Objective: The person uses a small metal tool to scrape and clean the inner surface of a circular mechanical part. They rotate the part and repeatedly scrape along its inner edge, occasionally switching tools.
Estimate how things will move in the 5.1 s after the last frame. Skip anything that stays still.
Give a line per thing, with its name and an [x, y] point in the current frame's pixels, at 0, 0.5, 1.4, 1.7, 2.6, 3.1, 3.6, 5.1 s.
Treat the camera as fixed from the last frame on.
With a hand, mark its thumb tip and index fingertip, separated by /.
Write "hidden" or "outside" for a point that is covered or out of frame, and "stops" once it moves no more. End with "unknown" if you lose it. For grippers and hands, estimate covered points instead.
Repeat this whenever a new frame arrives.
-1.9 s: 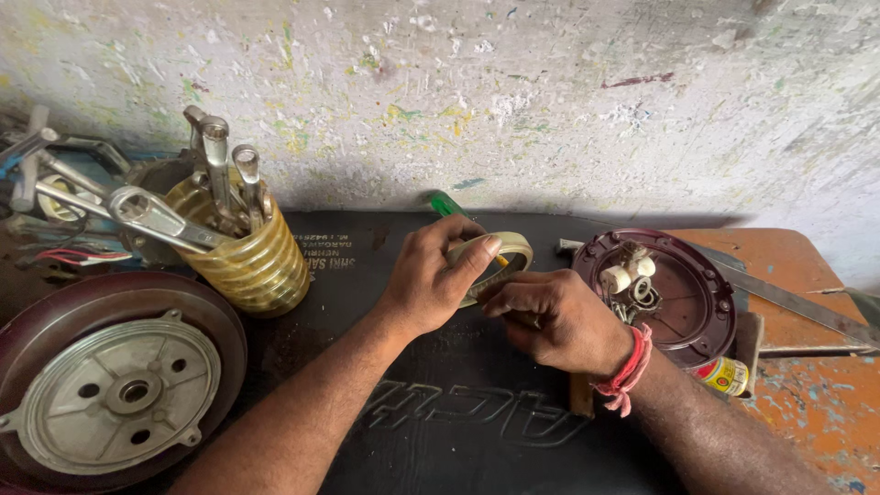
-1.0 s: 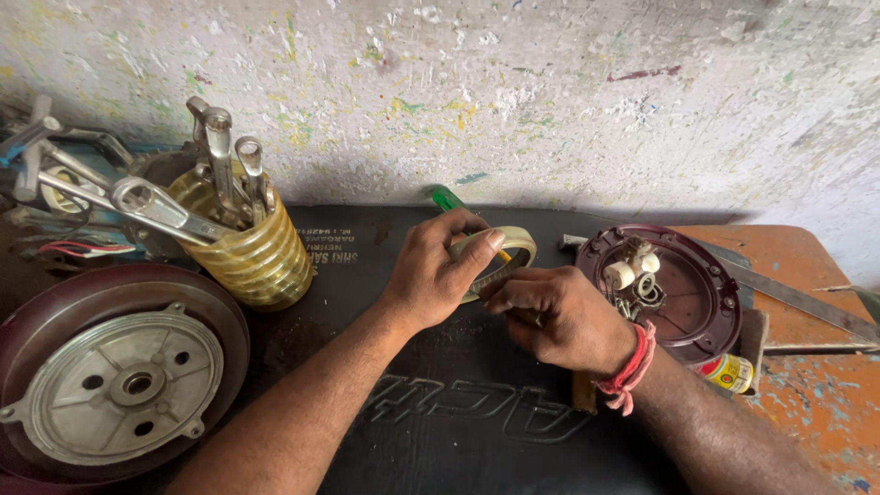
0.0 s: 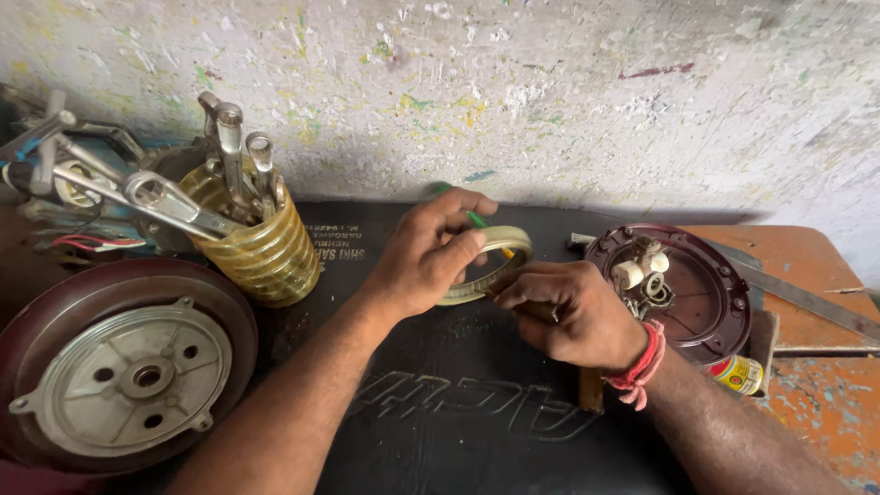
left hand: [480, 236]/[488, 212] [492, 222]/[488, 216] [495, 235]/[498, 212] [499, 234]/[503, 209] stops
right hand: [525, 324]/[506, 308] [513, 320]/[495, 304] [506, 319]/[492, 305] stops

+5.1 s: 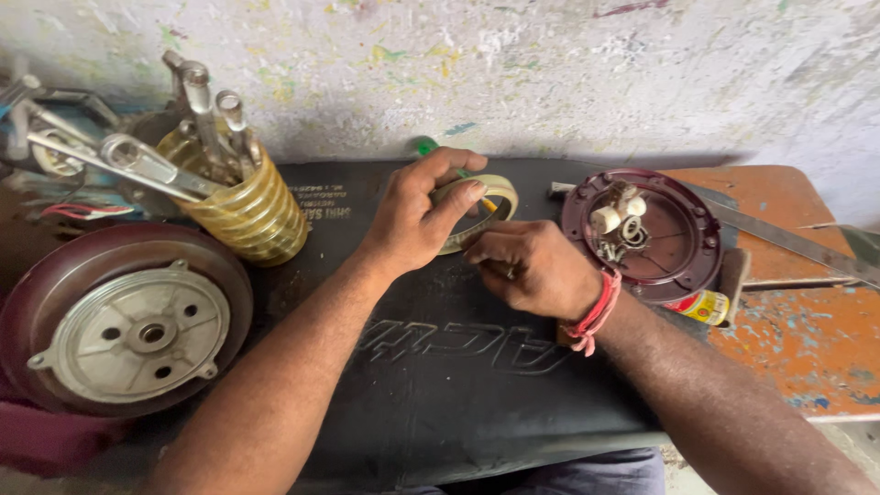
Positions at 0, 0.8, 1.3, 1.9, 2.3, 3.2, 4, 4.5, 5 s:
pale metal ring: [476, 213] [471, 215] [471, 215] [469, 215] [471, 216] [470, 215] [458, 221] [463, 212] [468, 211]
small yellow-handled screwdriver: [496, 265] [494, 264] [493, 260] [499, 262] [497, 261] [495, 263] [514, 257] [507, 249] [504, 263]
left hand: [478, 186]/[479, 162] [476, 187]/[478, 165] [474, 190]/[476, 167] [470, 188]/[476, 165] [471, 189]/[477, 165] [471, 190]/[478, 164] [453, 197]/[470, 164] [475, 184]/[470, 171] [479, 184]/[476, 177]
right hand: [484, 271]/[472, 259] [484, 271]/[470, 259] [482, 268]/[467, 255] [485, 272]/[471, 258] [485, 270]/[469, 258] [484, 274]/[470, 261] [499, 269]/[486, 255] [493, 258]/[485, 242] [491, 274]/[473, 260]

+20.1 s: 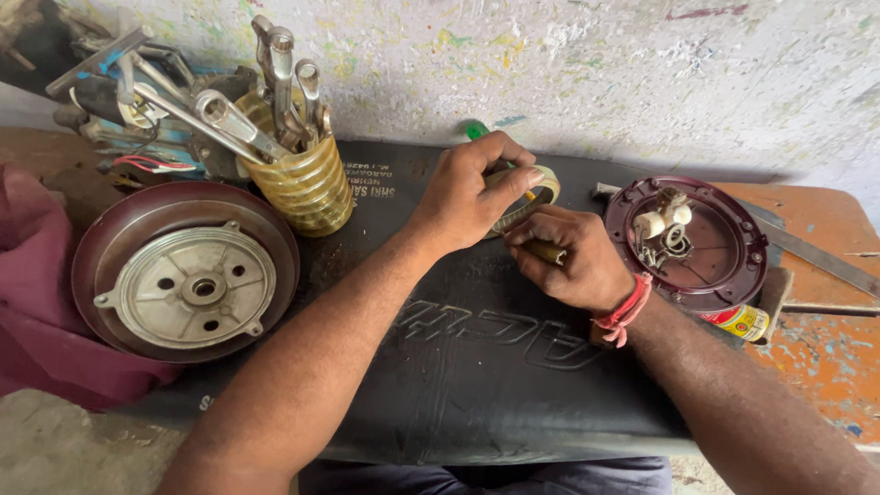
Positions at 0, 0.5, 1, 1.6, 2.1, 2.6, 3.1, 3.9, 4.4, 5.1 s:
pale metal ring: [523, 202] [522, 205] [522, 203] [523, 202] [522, 203] [523, 207] [517, 205] [507, 209] [492, 207] [494, 208]
small yellow-handled screwdriver: [542, 250] [539, 247] [534, 243] [540, 249] [541, 267] [546, 253] outside [820, 366] stops
dark strip of sandpaper: hidden hidden hidden hidden hidden hidden hidden outside [514, 187] [508, 206]
left hand: [536, 177]/[526, 169] [534, 179]/[524, 171] [535, 177]/[525, 169] [537, 178]/[527, 168] [538, 175]/[528, 166] [535, 181]/[528, 172] [531, 175]/[522, 168] [524, 180]/[517, 170] [507, 167]/[506, 157] [516, 170]/[512, 154]
right hand: [521, 257]/[516, 244] [516, 254]/[515, 241] [513, 249]/[510, 238] [521, 256]/[515, 243] [525, 276]/[517, 264] [519, 268]/[513, 257] [819, 247]/[877, 227] [860, 225]/[855, 232] [522, 234]/[513, 211] [519, 268]/[502, 229]

